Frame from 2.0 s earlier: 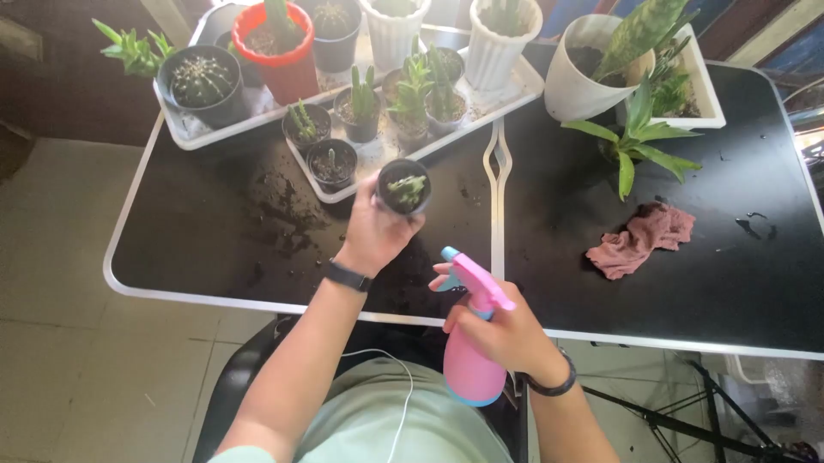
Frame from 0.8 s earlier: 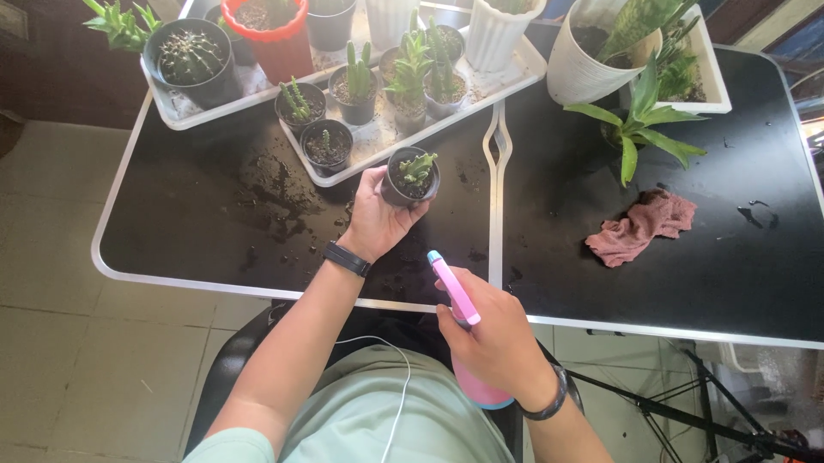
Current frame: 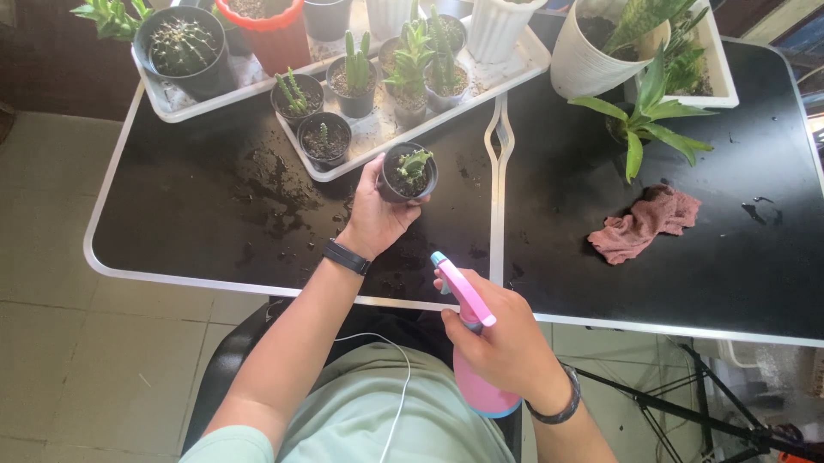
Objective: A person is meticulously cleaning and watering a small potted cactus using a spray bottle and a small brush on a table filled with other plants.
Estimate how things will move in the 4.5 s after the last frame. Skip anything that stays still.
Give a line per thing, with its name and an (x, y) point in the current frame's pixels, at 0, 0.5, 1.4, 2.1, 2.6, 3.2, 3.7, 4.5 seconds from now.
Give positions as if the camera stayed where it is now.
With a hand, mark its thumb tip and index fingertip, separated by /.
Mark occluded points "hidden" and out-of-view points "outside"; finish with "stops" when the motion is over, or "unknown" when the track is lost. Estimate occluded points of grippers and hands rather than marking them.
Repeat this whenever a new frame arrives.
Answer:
small cactus in black pot: (407, 175) (415, 176) (358, 209) (343, 219) (349, 216) (347, 218) (351, 217) (342, 212)
pink spray bottle: (480, 340) (481, 337) (427, 355) (422, 354) (413, 353) (418, 354) (422, 354) (424, 358)
left hand: (386, 156)/(421, 164) (393, 158)/(426, 168) (321, 198)/(358, 189) (313, 200)/(355, 205) (305, 203)/(359, 203) (308, 200)/(364, 205) (320, 208)/(360, 208) (312, 204)/(351, 204)
right hand: (452, 311)/(437, 288) (453, 308)/(441, 290) (398, 332)/(380, 308) (394, 335)/(376, 317) (398, 341)/(367, 303) (400, 342)/(372, 304) (404, 342)/(381, 314) (405, 347)/(376, 307)

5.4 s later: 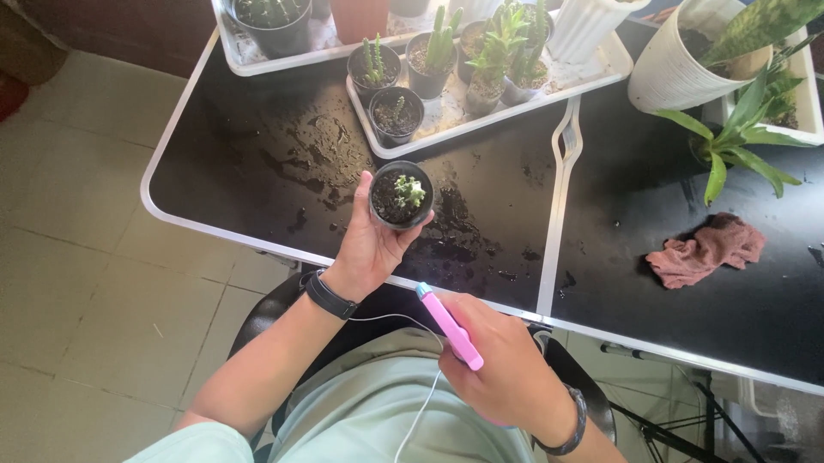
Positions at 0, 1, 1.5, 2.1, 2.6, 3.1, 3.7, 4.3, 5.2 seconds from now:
pink spray bottle: (472, 361) (476, 359) (478, 360) (482, 359) (488, 354) (481, 354) (481, 357) stops
left hand: (366, 176)/(412, 177) (369, 175)/(414, 178) (380, 182)/(413, 184) (374, 185)/(413, 186) (376, 194)/(413, 193) (370, 187)/(409, 194) (376, 188)/(409, 196) (372, 179)/(411, 194) (366, 175)/(415, 189)
right hand: (457, 349)/(425, 306) (454, 340)/(430, 295) (456, 343)/(433, 307) (460, 341)/(434, 297) (467, 336)/(442, 288) (459, 338)/(436, 294) (459, 339)/(436, 295) (458, 343)/(433, 302) (455, 344)/(431, 302)

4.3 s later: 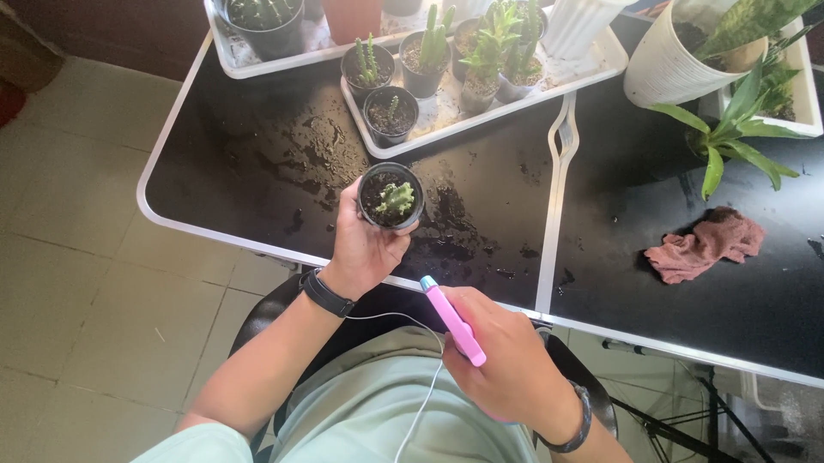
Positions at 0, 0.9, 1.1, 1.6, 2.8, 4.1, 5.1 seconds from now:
pink spray bottle: (476, 358) (473, 357) (472, 358) (475, 355) (475, 357) (475, 348) (481, 339)
right hand: (456, 341)/(431, 300) (453, 343)/(429, 300) (451, 344)/(428, 304) (454, 340)/(430, 298) (454, 342)/(431, 298) (455, 332)/(431, 289) (457, 325)/(435, 284)

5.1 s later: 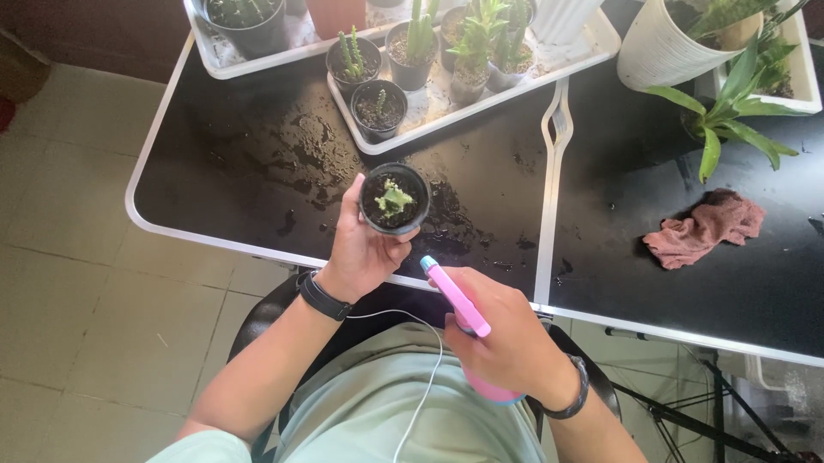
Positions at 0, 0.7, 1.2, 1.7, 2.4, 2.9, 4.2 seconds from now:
small cactus in black pot: (394, 199) (389, 200) (393, 199) (387, 199) (375, 201) (378, 203) (391, 206)
left hand: (361, 177)/(414, 195) (365, 184)/(408, 192) (363, 190)/(395, 195) (363, 182)/(406, 188) (333, 174)/(393, 189) (356, 189)/(390, 202) (368, 193)/(404, 192)
right hand: (455, 321)/(430, 281) (459, 324)/(431, 285) (456, 323)/(433, 277) (458, 331)/(427, 287) (457, 329)/(430, 288) (456, 334)/(429, 296) (458, 328)/(435, 297)

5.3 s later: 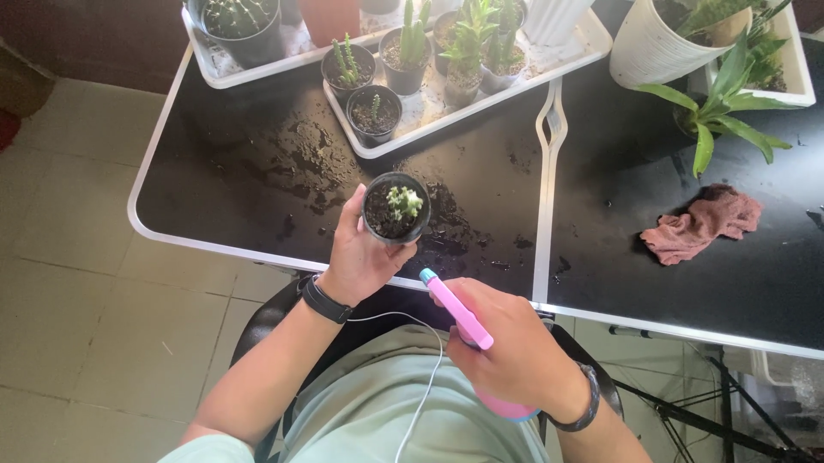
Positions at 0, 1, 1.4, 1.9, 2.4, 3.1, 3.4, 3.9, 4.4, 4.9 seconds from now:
small cactus in black pot: (395, 208) (395, 208) (384, 210) (388, 216) (393, 218) (394, 219) (393, 218) (395, 224) (415, 219) (400, 208)
pink spray bottle: (485, 349) (488, 343) (488, 340) (496, 348) (504, 336) (507, 338) (519, 322) (470, 343) (467, 343) (476, 342)
left hand: (364, 188)/(404, 194) (371, 192)/(411, 208) (368, 198)/(402, 202) (368, 201)/(402, 209) (369, 203)/(400, 212) (367, 189)/(412, 200) (368, 202)/(405, 201) (371, 190)/(407, 208) (386, 210)/(414, 172) (362, 189)/(411, 197)
right hand: (462, 335)/(434, 300) (462, 332)/(436, 308) (463, 330)/(429, 295) (473, 332)/(440, 297) (478, 313)/(452, 280) (481, 320)/(456, 296) (493, 300)/(471, 271) (447, 328)/(417, 298) (441, 328)/(403, 264) (450, 328)/(418, 261)

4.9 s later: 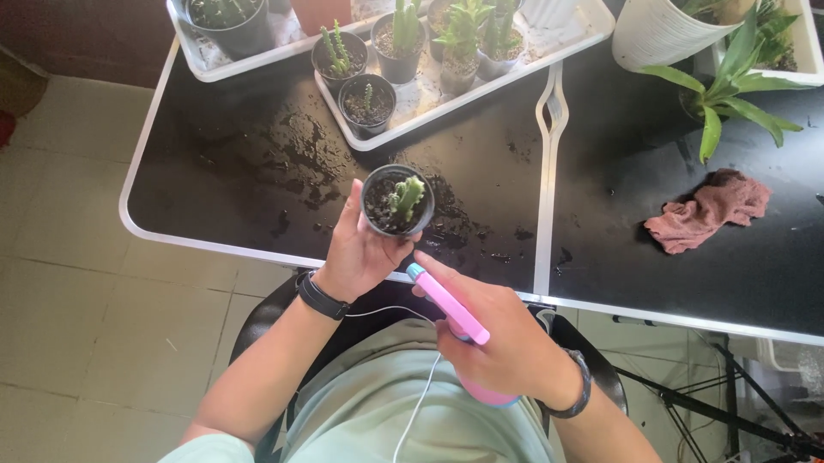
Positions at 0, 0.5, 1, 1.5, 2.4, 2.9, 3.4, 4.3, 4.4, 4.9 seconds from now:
small cactus in black pot: (397, 202) (375, 199) (373, 196) (375, 194) (373, 198) (374, 194) (370, 195) (386, 210) (395, 215) (407, 224)
pink spray bottle: (475, 340) (492, 337) (496, 336) (493, 337) (491, 340) (493, 324) (482, 336) (465, 337) (461, 334) (461, 326)
left hand: (356, 184)/(408, 191) (348, 182)/(400, 192) (340, 176)/(390, 181) (349, 182)/(393, 192) (334, 175)/(391, 183) (347, 186)/(391, 190) (350, 185)/(391, 192) (368, 198)/(408, 193) (375, 206)/(420, 191) (381, 204)/(398, 225)
right hand: (448, 325)/(414, 258) (467, 321)/(437, 296) (470, 319)/(436, 283) (458, 316)/(441, 297) (451, 322)/(435, 299) (460, 300)/(442, 267) (451, 319)/(428, 287) (435, 318)/(408, 288) (435, 315)/(406, 285) (428, 308)/(412, 287)

